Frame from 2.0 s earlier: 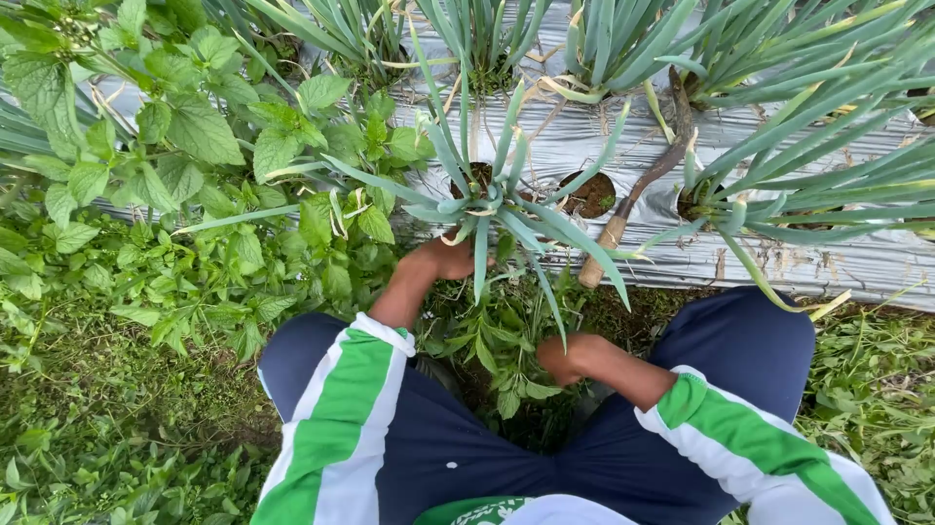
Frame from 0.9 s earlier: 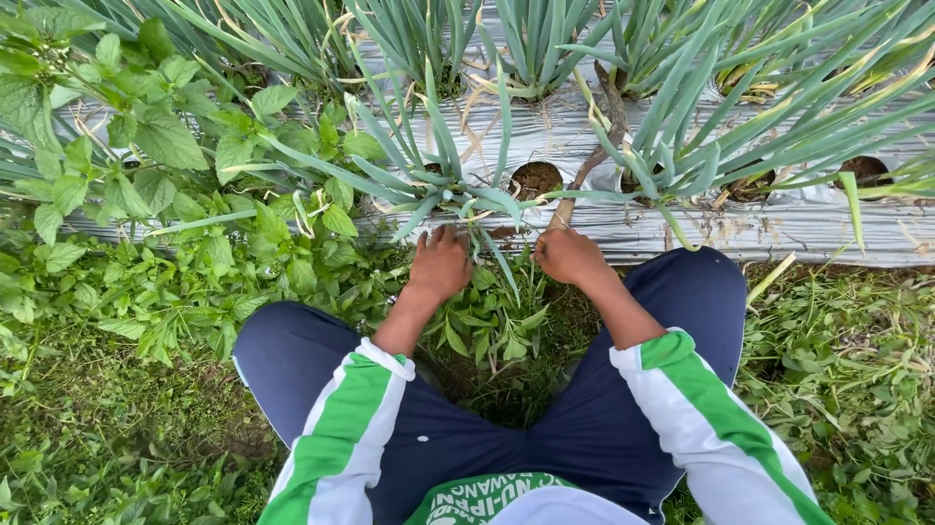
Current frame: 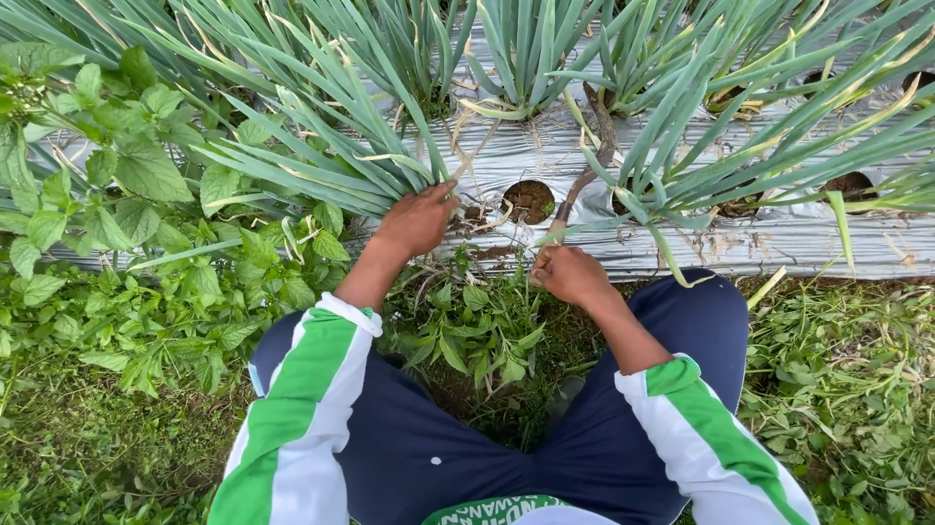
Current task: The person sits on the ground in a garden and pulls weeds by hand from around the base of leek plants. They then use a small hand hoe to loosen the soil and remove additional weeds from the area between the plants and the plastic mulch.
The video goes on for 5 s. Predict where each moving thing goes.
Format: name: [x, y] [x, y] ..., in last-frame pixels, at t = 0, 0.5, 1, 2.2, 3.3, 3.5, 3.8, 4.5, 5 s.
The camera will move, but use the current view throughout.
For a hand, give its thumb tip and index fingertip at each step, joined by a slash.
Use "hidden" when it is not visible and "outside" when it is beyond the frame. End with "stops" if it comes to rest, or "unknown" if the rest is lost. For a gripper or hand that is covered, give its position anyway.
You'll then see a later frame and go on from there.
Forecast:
long withered yellow leek leaf: [495, 112] [495, 112] [495, 112] [495, 112] [495, 112] [495, 112] [501, 120] [512, 135] [509, 132]
left hand: [440, 225]/[456, 207] [441, 213]/[450, 196] [432, 218]/[444, 202] [531, 215]/[520, 178] [504, 169]/[492, 148] [506, 149]/[499, 131] [505, 148]/[498, 125] [511, 95]/[507, 88] [530, 105]/[517, 82]
right hand: [537, 276]/[538, 274] [509, 231]/[505, 215] [494, 228]/[491, 211] [518, 162]/[523, 157] [520, 128]/[522, 131] [526, 110]/[519, 113] [518, 119]/[517, 127] [517, 145]/[510, 148] [536, 148]/[534, 146]

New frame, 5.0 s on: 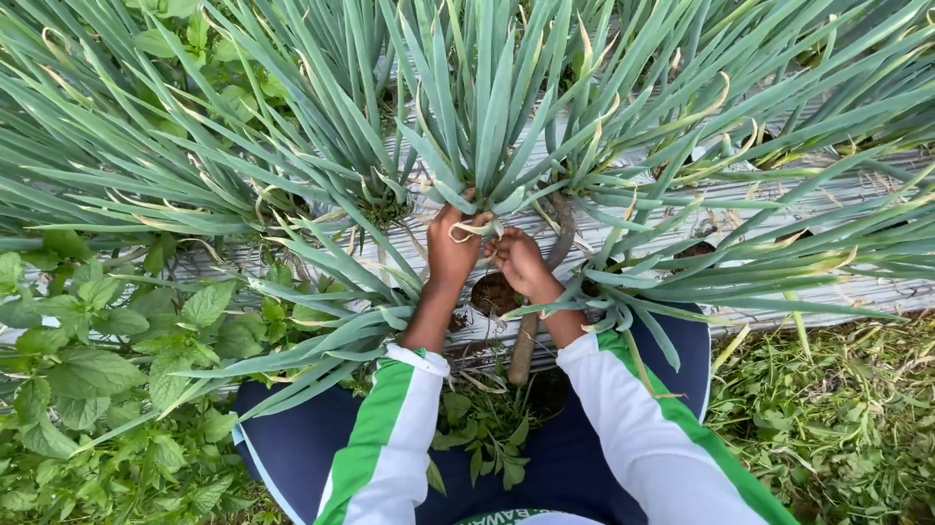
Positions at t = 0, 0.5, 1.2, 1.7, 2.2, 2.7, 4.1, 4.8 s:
long withered yellow leek leaf: [473, 230] [475, 245] [494, 320] [505, 352] [486, 342] stops
leek clump with blue-green leaves: [482, 150] [481, 141] [483, 140] [480, 153] [488, 137] [491, 128] [498, 128] [504, 138]
left hand: [491, 216]/[474, 194] [495, 202]/[475, 188] [490, 202]/[474, 190] [455, 267]/[450, 248] [467, 220]/[454, 209] [454, 201]/[448, 166] [473, 218]/[460, 201] [443, 210]/[438, 200]
right hand: [501, 234]/[499, 232] [486, 223]/[480, 222] [486, 274]/[480, 271] [463, 321]/[464, 313] [480, 222]/[467, 194] [465, 211]/[454, 184] [471, 200]/[455, 173] [478, 210]/[466, 186]

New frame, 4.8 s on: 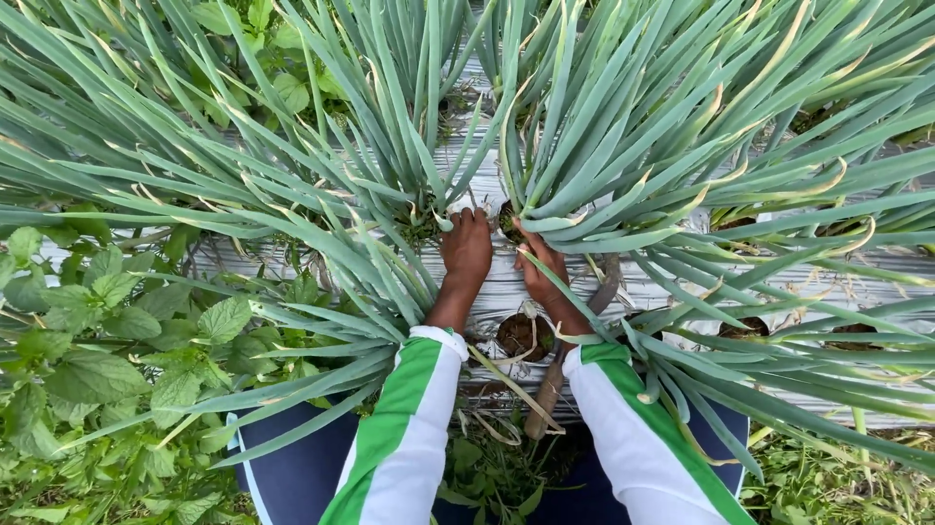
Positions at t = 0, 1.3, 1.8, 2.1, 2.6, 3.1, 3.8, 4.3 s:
leek clump with blue-green leaves: [567, 175] [553, 185] [542, 189] [539, 185] [547, 180] [543, 185] [522, 190] [523, 201]
left hand: [482, 233]/[479, 221] [490, 279]/[491, 271] [504, 303]/[495, 295] [509, 274]/[500, 270] [512, 247]/[506, 232] [505, 238]/[500, 238] [530, 278]/[510, 240] [515, 260]/[502, 226]
right hand: [524, 245]/[515, 217] [521, 247]/[514, 228] [546, 268]/[541, 261] [523, 264]/[517, 242] [536, 258]/[524, 229] [533, 258]/[522, 231] [521, 286]/[533, 249] [548, 265]/[564, 226]

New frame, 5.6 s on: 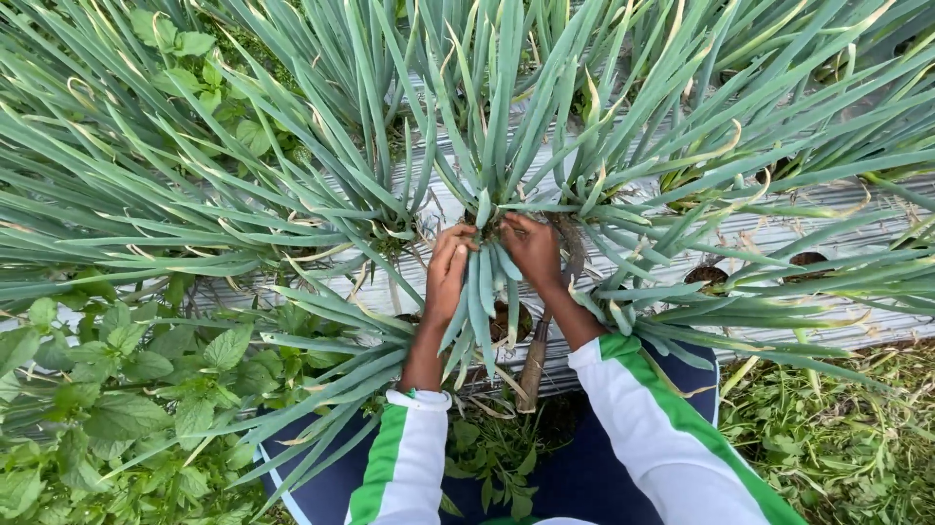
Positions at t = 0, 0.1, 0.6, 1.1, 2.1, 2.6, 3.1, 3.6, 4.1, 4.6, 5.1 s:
leek clump with blue-green leaves: [485, 211] [488, 212] [487, 212] [493, 210] [496, 198] [497, 195] [495, 191] [497, 189] [494, 192] [493, 183] [494, 175]
small dry leek leaf strip: hidden hidden hidden hidden hidden hidden hidden [526, 190] [556, 195] [545, 225] [571, 230]
left hand: [464, 246]/[479, 249] [468, 249]/[481, 257] [462, 248]/[476, 246] [467, 244]/[494, 243] [510, 238]/[528, 232] [516, 232]/[532, 220] [523, 234]/[526, 226] [518, 241]/[531, 223] [511, 251]/[535, 214] [501, 227]/[505, 196] [504, 222]/[494, 186]
right hand: [503, 230]/[502, 219] [504, 230]/[506, 221] [499, 212]/[502, 207] [545, 228]/[542, 216] [509, 232]/[508, 221] [510, 230]/[507, 214] [523, 209]/[540, 177] [538, 200]/[536, 191] [573, 207]/[574, 198] [553, 241]/[560, 248] [586, 259]/[588, 251]

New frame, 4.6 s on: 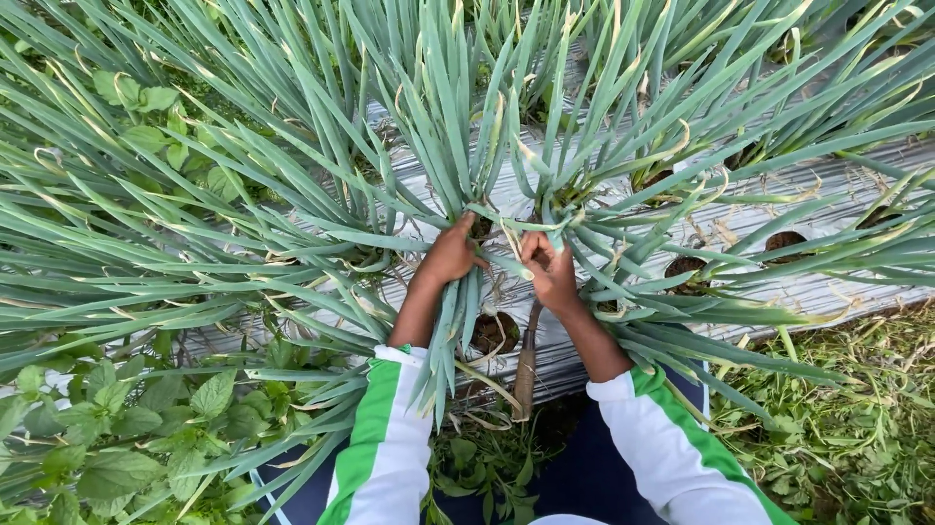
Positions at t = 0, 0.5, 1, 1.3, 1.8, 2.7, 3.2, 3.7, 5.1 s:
leek clump with blue-green leaves: [459, 201] [457, 195] [457, 199] [456, 201] [451, 198] [453, 206] [447, 207] [458, 227] [466, 270]
small dry leek leaf strip: [511, 239] [537, 242] hidden hidden hidden hidden hidden hidden hidden
left hand: [470, 245]/[472, 214] [471, 240]/[459, 205] [467, 237]/[453, 185] [463, 238]/[453, 186] [470, 221]/[466, 198] [451, 220]/[444, 210] [447, 214]/[439, 206] [472, 261]/[473, 243] [440, 239]/[469, 223]
right hand: [521, 254]/[529, 261] [555, 269]/[555, 260] [514, 299]/[507, 297] [488, 218]/[493, 203] [489, 223]/[492, 220] [471, 231]/[480, 231] [483, 244]/[485, 244] [503, 229]/[503, 235] [477, 239]/[467, 233]

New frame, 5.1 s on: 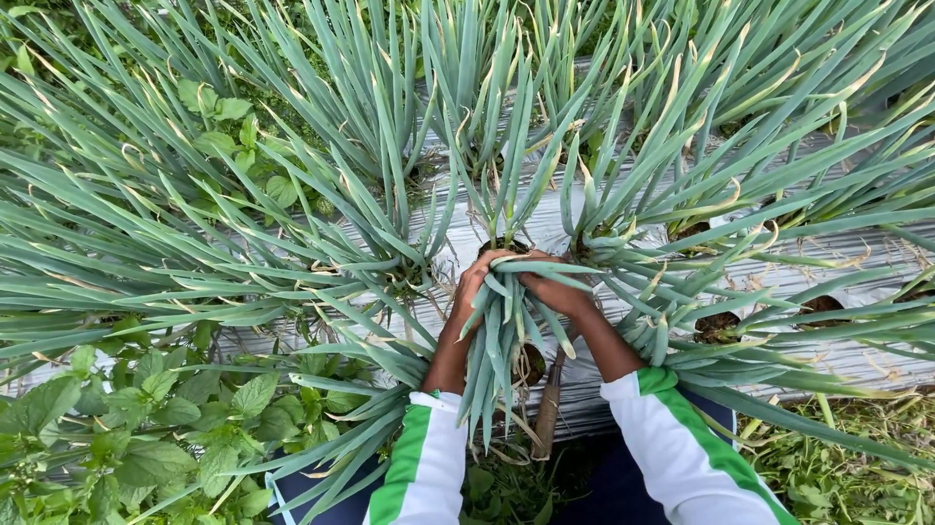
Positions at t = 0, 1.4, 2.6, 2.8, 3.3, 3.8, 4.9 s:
left hand: [486, 267]/[514, 254] [478, 288]/[510, 295] [480, 288]/[512, 295] [479, 287]/[514, 294] [486, 286]/[514, 292] [493, 287]/[518, 294] [483, 282]/[505, 270]
right hand: [518, 270]/[509, 263] [508, 226]/[509, 223] [508, 233]/[510, 228] [511, 233]/[513, 227] [502, 243]/[511, 231] [522, 257]/[525, 251] [490, 248]/[491, 241]

